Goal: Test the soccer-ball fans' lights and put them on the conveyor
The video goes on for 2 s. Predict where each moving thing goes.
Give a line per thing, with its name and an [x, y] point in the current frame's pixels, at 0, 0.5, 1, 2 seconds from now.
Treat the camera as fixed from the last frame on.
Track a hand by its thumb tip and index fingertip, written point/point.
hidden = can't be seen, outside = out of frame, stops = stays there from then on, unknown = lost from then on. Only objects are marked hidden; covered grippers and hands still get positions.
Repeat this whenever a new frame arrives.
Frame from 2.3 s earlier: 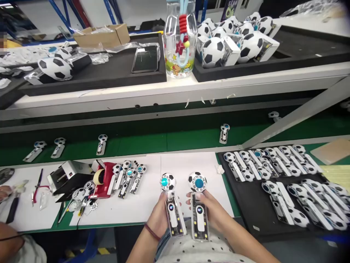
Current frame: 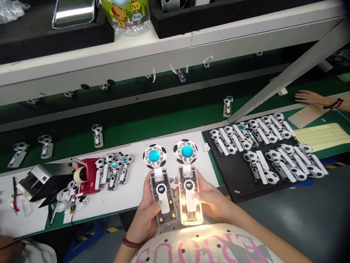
right hand: [194, 197]/[181, 170] [189, 194]/[181, 167] [188, 190]/[181, 165] [189, 188]/[183, 165]

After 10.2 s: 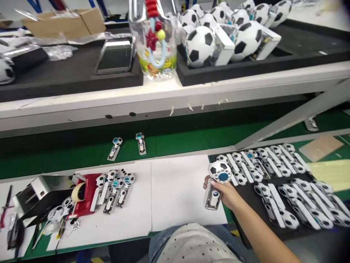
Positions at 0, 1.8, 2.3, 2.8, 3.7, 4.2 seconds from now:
soccer-ball handheld fan: [216, 186] [241, 156] [243, 169] [230, 203] [275, 218] [275, 226]
soccer-ball handheld fan: [141, 143] [162, 138] [169, 145] [186, 199] [197, 202] [193, 203]
right hand: [211, 181]/[209, 181] [244, 176]/[229, 178] [231, 182]/[219, 186] [217, 217]/[211, 204] [230, 221]/[215, 190] [227, 221]/[214, 190]

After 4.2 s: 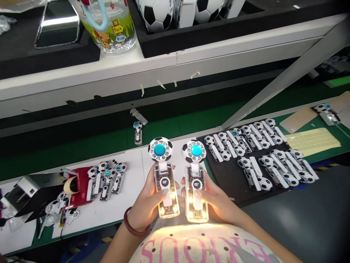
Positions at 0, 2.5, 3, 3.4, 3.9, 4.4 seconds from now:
soccer-ball handheld fan: [195, 181] hidden [197, 171] [233, 105] stops
soccer-ball handheld fan: [165, 179] hidden [146, 180] [124, 127] [125, 134] [125, 134]
soccer-ball handheld fan: [138, 133] [138, 133] [138, 133] [138, 133] [164, 112] [178, 133]

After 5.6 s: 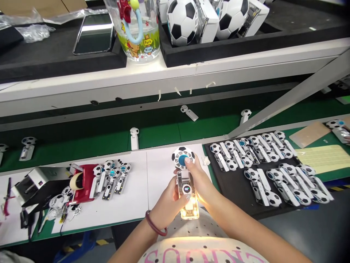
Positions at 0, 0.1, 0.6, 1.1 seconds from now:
soccer-ball handheld fan: [186, 184] [186, 184] [188, 182] [195, 196]
left hand: [192, 192]/[190, 177] [192, 192]/[189, 174] [194, 198]/[188, 175] [198, 214]/[198, 184]
right hand: [186, 157]/[183, 153] [186, 156]/[183, 154] [182, 164]/[184, 154] [189, 184]/[181, 183]

